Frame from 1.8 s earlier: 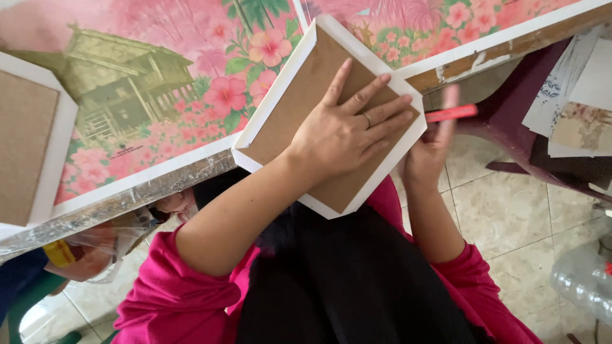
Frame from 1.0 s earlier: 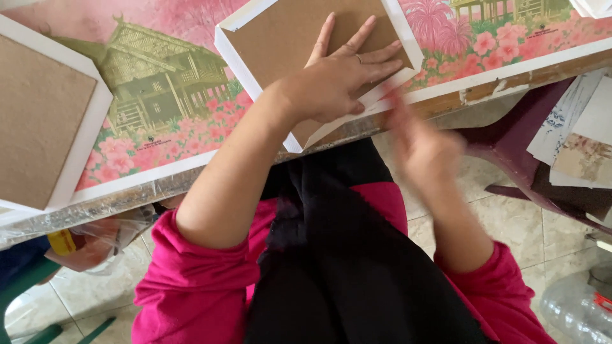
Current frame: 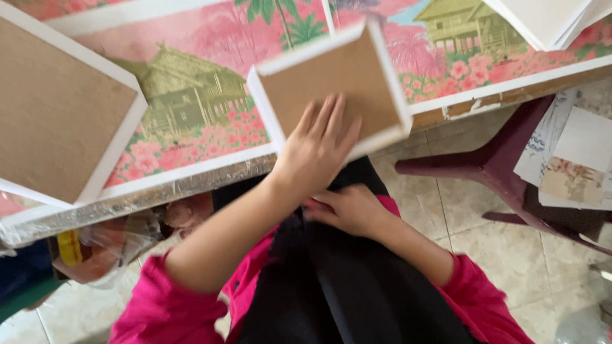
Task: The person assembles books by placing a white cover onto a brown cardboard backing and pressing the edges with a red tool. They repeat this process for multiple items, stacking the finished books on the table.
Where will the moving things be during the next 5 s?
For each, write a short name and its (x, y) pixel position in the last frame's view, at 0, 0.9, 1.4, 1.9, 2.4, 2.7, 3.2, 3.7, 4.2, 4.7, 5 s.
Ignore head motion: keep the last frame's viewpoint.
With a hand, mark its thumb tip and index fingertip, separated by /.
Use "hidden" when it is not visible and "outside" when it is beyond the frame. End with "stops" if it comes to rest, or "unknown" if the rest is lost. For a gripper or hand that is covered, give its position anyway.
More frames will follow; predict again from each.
red pressing tool: (312, 204) outside (513, 141) (504, 134) (356, 193) (467, 138) (425, 191) (417, 126) (343, 154) (359, 135) (461, 138)
cardboard panel with white cover: (330, 96) outside (520, 40) stops
cardboard panel with white cover: (55, 110) (55, 110) (209, 124) (106, 36) (371, 109) (370, 129) (352, 97) (342, 71) (343, 63) (333, 63) (258, 75)
left hand: (346, 161)/(360, 117) (275, 153)/(279, 142) (275, 188)/(262, 148) outside (404, 138)/(394, 124) (421, 156)/(439, 137) (422, 155)/(420, 104) (371, 120)/(406, 101) (329, 130)/(330, 105) (328, 133)/(323, 108) (231, 77)/(218, 80)
right hand: (308, 214)/(317, 202) (590, 12)/(593, 21) (539, 111)/(542, 101) (496, 137)/(502, 119) (368, 181)/(366, 163) (425, 145)/(461, 124) (400, 200)/(399, 183) (410, 145)/(417, 117) (363, 166)/(361, 136) (368, 155)/(363, 133) (457, 149)/(459, 136)

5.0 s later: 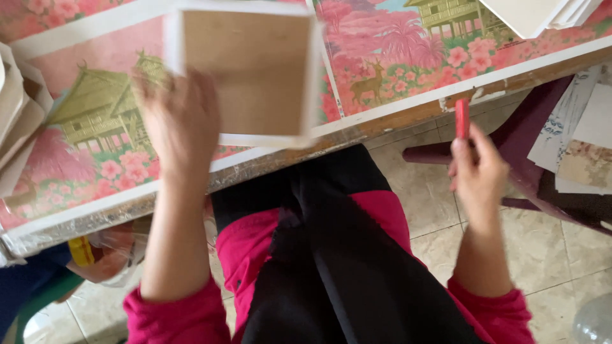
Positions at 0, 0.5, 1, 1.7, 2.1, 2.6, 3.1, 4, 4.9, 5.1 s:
red pressing tool: (462, 129) (453, 133) (390, 203) (375, 119) (321, 144) (306, 201) (384, 150) outside (482, 85) (476, 87)
cardboard panel with white cover: (245, 74) (357, 135) (338, 92) (307, 69) (306, 73) (298, 88) (286, 44) outside outside outside
left hand: (213, 79)/(202, 83) (402, 149)/(421, 125) (418, 135)/(399, 82) (344, 109)/(375, 71) (307, 145)/(336, 83) (328, 156)/(333, 98) (276, 111)/(252, 81) (327, 140)/(336, 122) outside outside
right hand: (458, 142)/(460, 127) (407, 152)/(435, 131) (369, 203)/(363, 193) (380, 131)/(383, 105) (338, 158)/(333, 130) (296, 206)/(296, 188) (372, 155)/(370, 122) outside (461, 92)/(465, 79) (458, 90)/(461, 83)

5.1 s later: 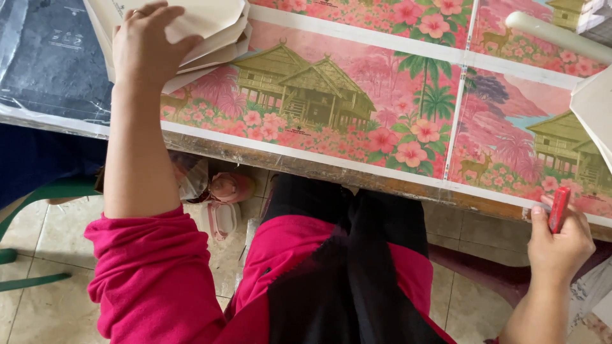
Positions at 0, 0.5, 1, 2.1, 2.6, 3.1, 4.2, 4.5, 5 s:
red pressing tool: (557, 210) (559, 209) (553, 209) (444, 226) (474, 242) (398, 267) (437, 187) (425, 217) (408, 259)
cardboard panel with white cover: (177, 19) (252, 42) (355, 74) (458, 149) (449, 166) (451, 150) (447, 125) (438, 122) (444, 172)
left hand: (197, 38)/(186, 18) (159, 25)/(160, 21) (312, 141)/(317, 132) (503, 198)/(524, 186) (484, 213)/(513, 197) (503, 200)/(516, 171) (400, 182)/(439, 140) (460, 143)/(467, 124) (465, 180)/(489, 163)
right hand: (540, 206)/(545, 201) (542, 203)/(544, 201) (544, 204)/(544, 199) (440, 226)/(441, 221) (451, 224)/(483, 219) (385, 249)/(399, 241) (434, 212)/(447, 188) (370, 213)/(369, 196) (430, 243)/(433, 233)

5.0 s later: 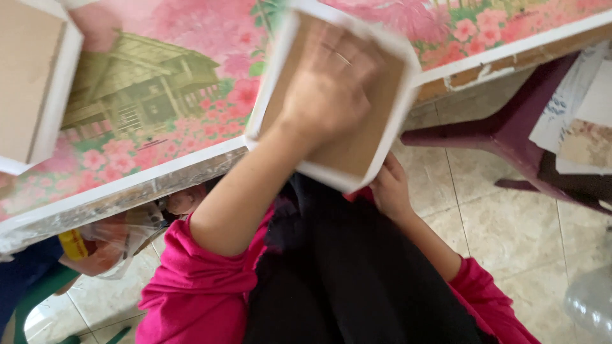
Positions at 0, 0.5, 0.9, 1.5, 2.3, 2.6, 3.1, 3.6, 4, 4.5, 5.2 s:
red pressing tool: (356, 194) (331, 216) (407, 113) (387, 99) (370, 141) (452, 127) (419, 141) (503, 50) (506, 53) (502, 95) (433, 139)
cardboard panel with white cover: (332, 96) (338, 79) (314, 47) (300, 50) (156, 54) (276, 99) (357, 93) outside stops
cardboard panel with white cover: (29, 81) (29, 81) (29, 81) (29, 81) (29, 81) (29, 81) (29, 81) (29, 81) outside outside (331, 107)
left hand: (359, 91)/(374, 56) (408, 88)/(408, 57) (357, 104)/(397, 63) (305, 138)/(318, 50) (191, 121)/(185, 113) (231, 112)/(227, 94) (353, 151)/(339, 124) (187, 119)/(189, 100) outside (107, 102)/(101, 76) (399, 129)/(420, 100)
right hand: (369, 167)/(369, 154) (314, 211)/(319, 193) (412, 130)/(424, 104) (390, 118)/(391, 85) (366, 161)/(363, 150) (441, 121)/(423, 109) (392, 136)/(381, 144) (476, 35)/(467, 39) (475, 43)/(477, 39) (486, 98)/(485, 77) (378, 148)/(416, 132)

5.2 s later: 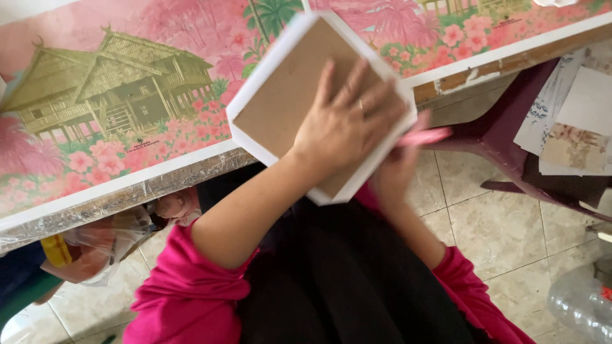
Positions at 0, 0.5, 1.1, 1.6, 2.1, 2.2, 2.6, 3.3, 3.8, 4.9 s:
red pressing tool: (421, 139) (453, 94) (389, 91) (272, 159) (368, 165) (365, 158) (434, 135) (392, 106) (400, 81) (439, 114)
cardboard panel with white cover: (321, 107) (304, 69) (297, 64) (301, 51) (262, 53) (323, 68) (347, 96) (311, 55) (310, 51) (263, 37)
left hand: (388, 128)/(408, 100) (370, 117)/(391, 80) (299, 161)/(336, 81) (331, 34)/(308, 59) (306, 30)/outside (362, 68)/(358, 49) (386, 123)/(405, 94) (357, 98)/(373, 71) (313, 120)/(296, 75) (176, 103)/(183, 95)
right hand: (368, 147)/(404, 131) (449, 116)/(455, 85) (396, 112)/(398, 87) (288, 180)/(277, 151) (364, 171)/(358, 166) (358, 164)/(356, 163) (400, 134)/(437, 111) (394, 132)/(397, 97) (405, 100)/(409, 75) (422, 125)/(413, 118)

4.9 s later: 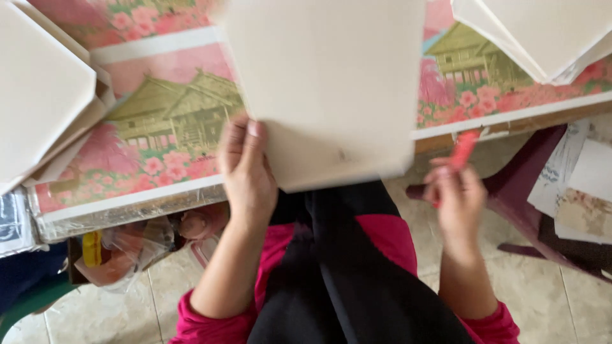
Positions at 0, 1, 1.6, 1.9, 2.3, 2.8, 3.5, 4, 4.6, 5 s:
red pressing tool: (458, 161) (497, 100) (491, 103) (488, 105) (486, 104) (489, 104) (485, 116) (485, 108) (514, 143) (429, 180)
cardboard panel with white cover: (323, 86) (460, 20) stops
cardboard panel with white cover: (36, 96) (36, 96) (24, 106) outside (21, 99) (45, 110) outside (20, 101) (291, 53) (365, 72)
left hand: (254, 125)/(259, 120) (248, 140)/(260, 129) (67, 118)/(71, 118) outside (83, 122)/(54, 129) (137, 111)/(91, 90) outside outside (234, 128)/(228, 94) (404, 115)/(392, 94)
right hand: (444, 168)/(435, 162) (479, 100)/(478, 94) (474, 104)/(474, 101) (471, 105)/(473, 104) (472, 107)/(471, 109) (472, 109)/(470, 109) (471, 104)/(470, 106) (472, 107)/(471, 103) (503, 145)/(487, 136) (427, 179)/(419, 172)

